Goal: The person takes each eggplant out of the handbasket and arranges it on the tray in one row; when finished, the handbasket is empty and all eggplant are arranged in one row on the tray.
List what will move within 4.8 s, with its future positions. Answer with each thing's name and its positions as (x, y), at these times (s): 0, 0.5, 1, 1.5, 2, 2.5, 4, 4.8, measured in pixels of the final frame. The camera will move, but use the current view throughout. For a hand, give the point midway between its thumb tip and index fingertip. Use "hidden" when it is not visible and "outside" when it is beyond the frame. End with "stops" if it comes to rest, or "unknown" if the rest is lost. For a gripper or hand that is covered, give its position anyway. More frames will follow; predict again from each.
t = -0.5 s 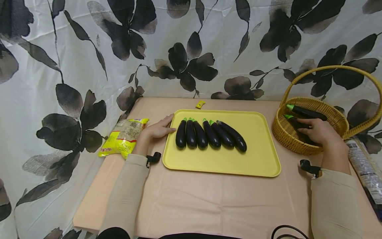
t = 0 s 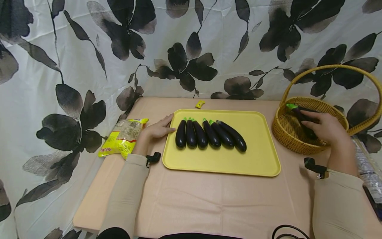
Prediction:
dark purple eggplant with green stem: (304, 123) (303, 119) (296, 118) (283, 116) (271, 117) (260, 119) (247, 131) (244, 135)
right hand: (303, 114) (300, 111) (292, 112) (279, 111) (268, 112) (257, 114) (242, 126) (240, 130)

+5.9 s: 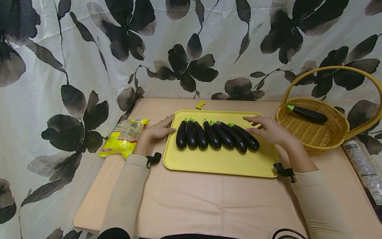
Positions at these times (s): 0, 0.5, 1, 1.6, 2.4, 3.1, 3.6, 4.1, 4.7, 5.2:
dark purple eggplant with green stem: (309, 114) (309, 114) (309, 114) (306, 110) (305, 116) (304, 125) (304, 127) (307, 123) (304, 120) (302, 117)
right hand: (245, 123) (266, 110) (289, 108) (299, 108) (303, 113) (300, 120) (300, 122) (303, 117) (300, 114) (297, 112)

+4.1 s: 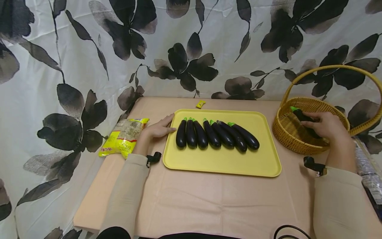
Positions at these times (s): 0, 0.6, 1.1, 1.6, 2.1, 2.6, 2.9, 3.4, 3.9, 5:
dark purple eggplant with green stem: (307, 123) (304, 120) (302, 117) (289, 113) (272, 113) (262, 122) (259, 125) (256, 130) (255, 130) (256, 133)
right hand: (303, 116) (300, 113) (297, 111) (284, 110) (266, 111) (256, 117) (253, 122) (249, 126) stops

